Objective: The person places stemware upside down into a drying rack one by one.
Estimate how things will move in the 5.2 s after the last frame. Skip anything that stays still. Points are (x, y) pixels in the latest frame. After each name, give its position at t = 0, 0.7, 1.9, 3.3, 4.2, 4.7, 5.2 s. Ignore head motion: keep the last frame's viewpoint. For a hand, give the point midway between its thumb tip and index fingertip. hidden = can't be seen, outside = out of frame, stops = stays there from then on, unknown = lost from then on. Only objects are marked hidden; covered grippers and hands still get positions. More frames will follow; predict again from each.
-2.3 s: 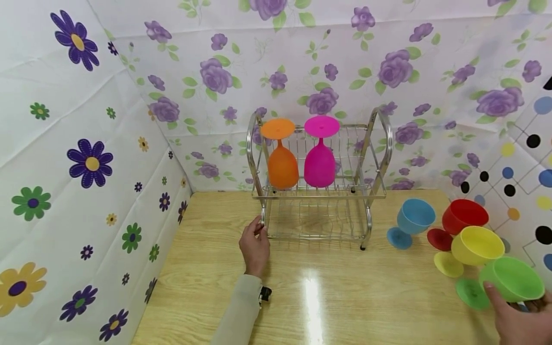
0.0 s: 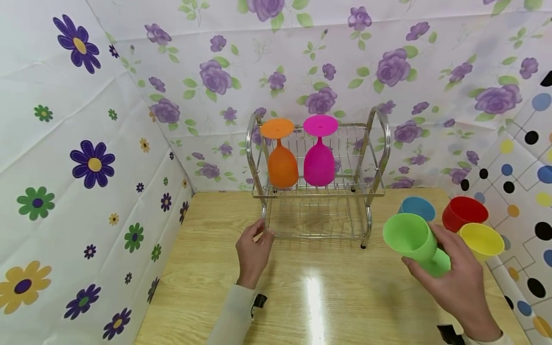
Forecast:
green plastic goblet: (415, 241) (375, 238) (349, 244) (347, 240) (346, 235) (351, 239) (353, 241)
left hand: (267, 222) (290, 229) (322, 240) (317, 239) (314, 239) (317, 243) (319, 245)
right hand: (409, 241) (369, 239) (332, 248) (339, 245) (355, 238) stops

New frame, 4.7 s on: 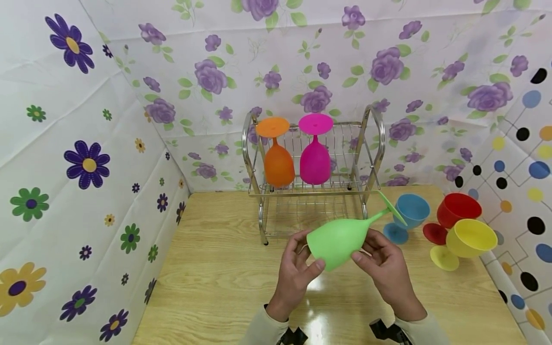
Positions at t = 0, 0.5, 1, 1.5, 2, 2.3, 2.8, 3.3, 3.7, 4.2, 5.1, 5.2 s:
green plastic goblet: (347, 237) (349, 239) (349, 238) (354, 229) (360, 214) (366, 203) (373, 186) (371, 160) (362, 149) (355, 148) (349, 150) (349, 150)
left hand: (314, 241) (315, 243) (314, 242) (300, 236) (285, 228) (276, 224) (266, 220) (261, 218) stops
right hand: (349, 238) (350, 239) (350, 237) (354, 229) (360, 215) (365, 205) (370, 189) (367, 163) (358, 150) (350, 150) (345, 154) (346, 155)

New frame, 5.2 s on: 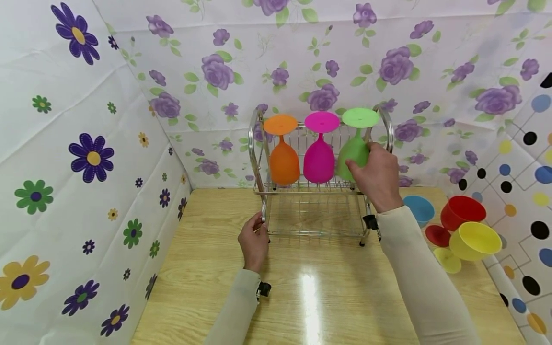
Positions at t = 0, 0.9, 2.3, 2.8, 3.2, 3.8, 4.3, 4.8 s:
right hand: (352, 155) (353, 154) (408, 186) (427, 204) (422, 211) (412, 208) (409, 211) (407, 211)

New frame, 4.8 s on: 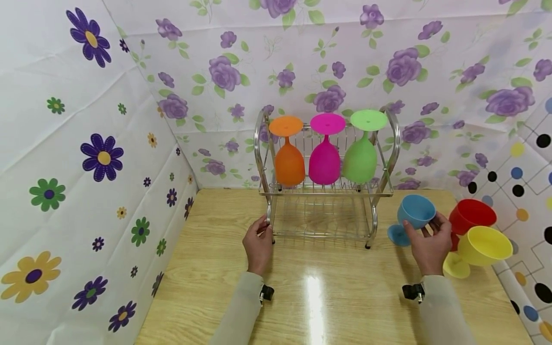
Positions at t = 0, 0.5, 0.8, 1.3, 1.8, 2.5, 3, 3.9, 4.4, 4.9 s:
blue plastic goblet: (412, 217) (416, 216) (419, 215) (409, 225) (386, 241) (364, 258) (357, 264) (352, 268) (349, 262) (347, 252)
left hand: (267, 219) (267, 219) (266, 218) (270, 224) (291, 240) (313, 249) (324, 256) (329, 259) (323, 255) (317, 252)
right hand: (414, 214) (417, 212) (419, 213) (405, 223) (380, 240) (350, 256) (339, 263) (332, 269) (337, 265) (349, 259)

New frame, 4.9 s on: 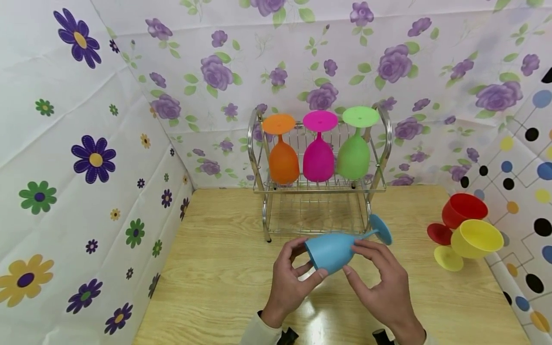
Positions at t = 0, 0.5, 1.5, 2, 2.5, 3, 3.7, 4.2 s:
blue plastic goblet: (339, 248) (337, 246) (336, 248) (334, 247) (328, 246) (319, 238) (308, 228) (303, 224)
left hand: (312, 249) (310, 250) (308, 252) (297, 248) (278, 232) (265, 221) (263, 215) (262, 215)
right hand: (343, 255) (343, 248) (337, 245) (335, 245) (330, 243) (319, 235) (306, 226) (300, 222)

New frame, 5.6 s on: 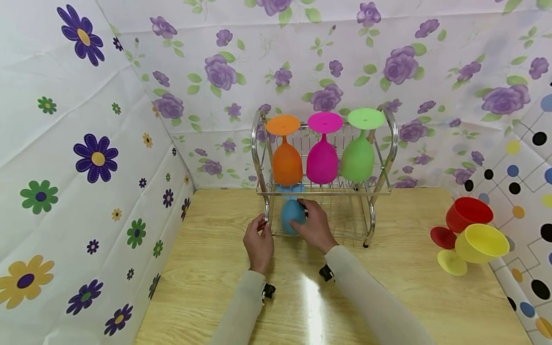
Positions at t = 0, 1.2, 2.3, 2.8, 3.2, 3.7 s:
right hand: (290, 210) (288, 213) (309, 217) (337, 223) (357, 227) (396, 233)

